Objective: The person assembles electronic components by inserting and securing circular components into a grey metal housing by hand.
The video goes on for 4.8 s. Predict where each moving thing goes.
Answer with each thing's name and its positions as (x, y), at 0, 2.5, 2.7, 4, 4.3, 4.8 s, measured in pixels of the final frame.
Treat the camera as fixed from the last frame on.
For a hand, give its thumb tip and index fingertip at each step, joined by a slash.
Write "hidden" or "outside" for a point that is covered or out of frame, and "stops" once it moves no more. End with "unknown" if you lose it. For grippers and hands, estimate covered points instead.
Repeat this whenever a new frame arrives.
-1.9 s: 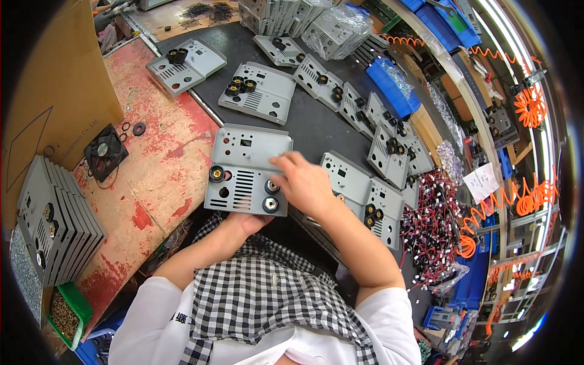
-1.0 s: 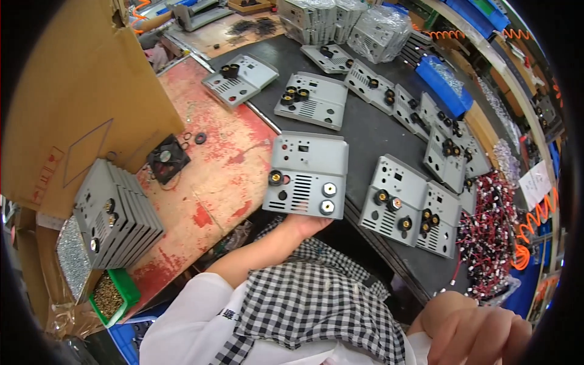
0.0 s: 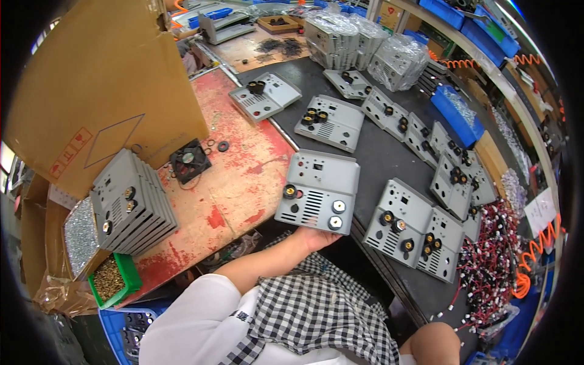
black and brass round connector: (290, 192) (287, 192) (289, 190) (296, 219) stops
left hand: (324, 203)/(335, 203) (321, 206)/(332, 206) (321, 203)/(335, 204) (289, 221)/(295, 219) (288, 230)/(296, 228) (287, 221)/(295, 220)

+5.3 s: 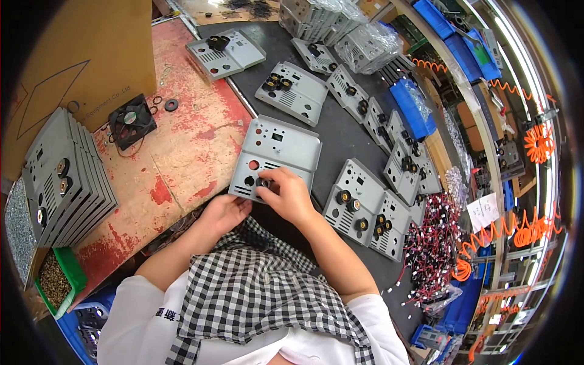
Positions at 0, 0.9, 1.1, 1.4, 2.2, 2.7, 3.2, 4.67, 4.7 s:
grey metal housing panel: (276, 160) (276, 166) (279, 167) (278, 163) (281, 162) (288, 159) (287, 158) (38, 169) (39, 169)
black and brass round connector: (263, 184) (256, 193) (254, 195) (255, 193) (259, 190) (265, 188) (265, 186) (32, 221) (32, 219)
left hand: (237, 190)/(244, 187) (243, 210)/(252, 196) (246, 210)/(254, 196) (246, 209)/(256, 195) (252, 204)/(260, 188) (258, 205)/(265, 186) (257, 201)/(264, 184) (35, 235)/(27, 211) (35, 234)/(28, 210)
right hand: (261, 191)/(263, 176) (252, 201)/(260, 195) (256, 202)/(258, 191) (258, 203)/(254, 192) (285, 193)/(286, 184) (304, 180)/(313, 181) (307, 177)/(315, 174) (78, 162)/(82, 148) (75, 162)/(81, 147)

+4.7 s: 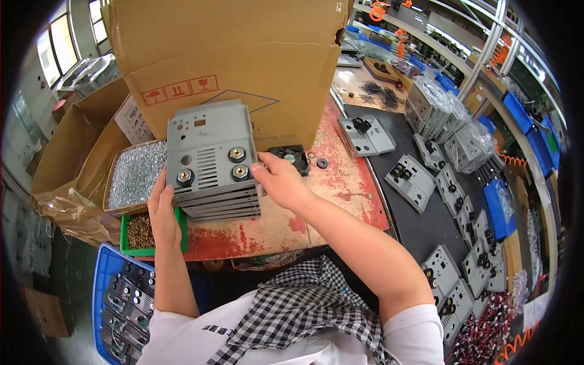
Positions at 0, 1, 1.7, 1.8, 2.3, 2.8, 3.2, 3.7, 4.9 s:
grey metal housing panel: (411, 182) (411, 182) (388, 228) (388, 228) (394, 228) (394, 228) (394, 228) (394, 228) (385, 230)
black and brass round connector: (406, 175) (406, 175) (369, 229) (369, 230) (373, 245) (386, 255) (383, 260) (379, 267) hidden
black and brass round connector: (400, 169) (400, 169) (363, 223) (363, 224) (371, 225) (371, 225) (371, 225) (371, 225) (361, 226)
black and brass round connector: (396, 173) (396, 173) (353, 238) (354, 239) (359, 239) (364, 239) (364, 239) (364, 239) (354, 240)
left hand: (172, 188)/(172, 169) (162, 200)/(158, 181) (367, 248)/(375, 254) (366, 248)/(374, 254) (369, 266)/(371, 256) (389, 253)/(394, 254) (385, 263)/(390, 260) (379, 259)/(383, 262) (378, 262)/(387, 261)
right hand: (255, 166)/(255, 159) (361, 188)/(365, 178) (383, 265)/(384, 261) (382, 260)/(386, 254) (373, 253)/(383, 237) (396, 261)/(401, 254) (381, 271)/(383, 258) (384, 271)/(393, 258) (392, 265)/(392, 261)

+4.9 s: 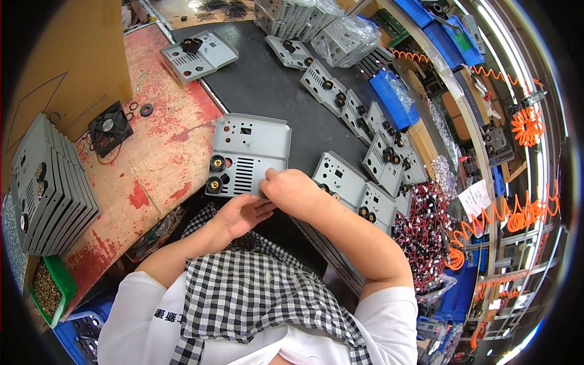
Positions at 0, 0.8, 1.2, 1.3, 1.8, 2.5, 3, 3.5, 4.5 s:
black and brass round connector: (217, 163) (216, 162) (216, 163) (217, 161) (217, 162) (262, 187) (279, 194) (270, 190) (267, 177)
left hand: (255, 197)/(267, 192) (253, 197)/(264, 192) (254, 198)/(268, 191) (255, 197)/(270, 190) (256, 196)/(269, 188) (251, 202)/(253, 194) (276, 205)/(276, 200) (255, 189)/(265, 188) (251, 166)/(264, 167)
right hand: (273, 196)/(272, 191) (273, 199)/(268, 189) (270, 181)/(277, 176) (272, 183)/(274, 176) (275, 180)/(276, 175) (262, 202)/(254, 174) (284, 192)/(286, 191) (276, 193)/(281, 165) (270, 195)/(271, 179)

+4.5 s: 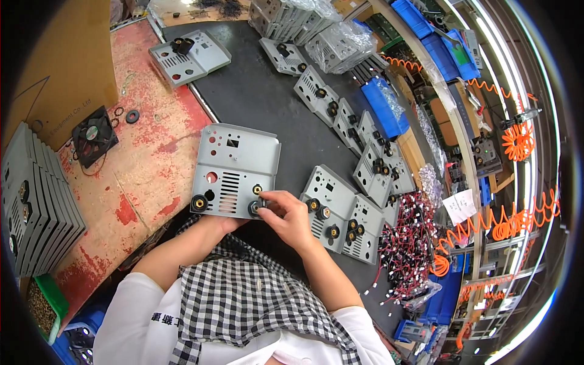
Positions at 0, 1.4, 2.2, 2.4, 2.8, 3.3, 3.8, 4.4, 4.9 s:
black and brass round connector: (199, 203) (200, 197) (200, 197) (200, 197) (201, 196) (202, 196) (200, 193) (251, 211) (241, 195)
left hand: (241, 177)/(254, 178) (245, 178)/(257, 179) (244, 179)/(258, 178) (245, 178)/(260, 176) (246, 176)/(258, 178) (247, 176)/(259, 178) (236, 225)/(242, 227) (247, 226)/(245, 215) (237, 195)/(240, 196)
right hand: (260, 210)/(262, 194) (259, 195)/(252, 186) (260, 197)/(257, 187) (260, 197)/(256, 189) (268, 180)/(271, 171) (266, 184)/(266, 176) (200, 204)/(197, 181) (259, 209)/(255, 201) (252, 200)/(252, 188)

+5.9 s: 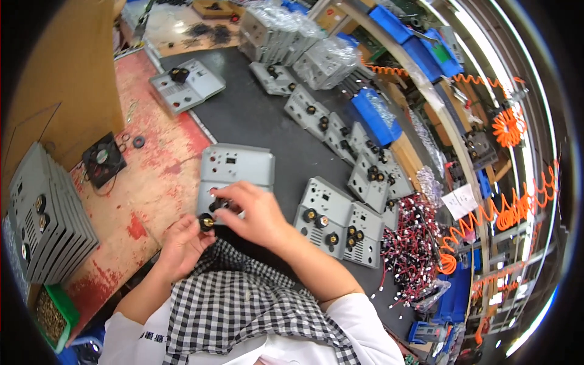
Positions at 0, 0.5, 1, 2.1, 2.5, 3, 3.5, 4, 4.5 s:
grey metal housing panel: (236, 182) (238, 190) (236, 191) (253, 195) (255, 200) (252, 195) (222, 174) (45, 168) (20, 212)
black and brass round connector: hidden hidden hidden hidden hidden hidden (250, 208) (73, 198) (43, 217)
black and brass round connector: hidden hidden (260, 201) (277, 212) (276, 212) (274, 211) (245, 190) (55, 178) (28, 206)
black and brass round connector: (207, 222) (220, 218) (222, 220) (233, 225) (232, 229) (230, 224) (202, 210) (33, 224) (18, 252)
left hand: (194, 221)/(200, 221) (211, 218)/(222, 212) (214, 236)/(223, 218) (226, 245)/(233, 226) (228, 246)/(236, 227) (226, 241)/(234, 223) (197, 229)/(203, 207) (161, 216)/(157, 200) (156, 213)/(163, 202)
right hand: (222, 213)/(220, 195) (236, 221)/(232, 206) (228, 225)/(223, 214) (235, 235)/(230, 224) (237, 237)/(238, 225) (241, 228)/(239, 221) (248, 230)/(250, 223) (87, 224)/(77, 220) (53, 237)/(44, 231)

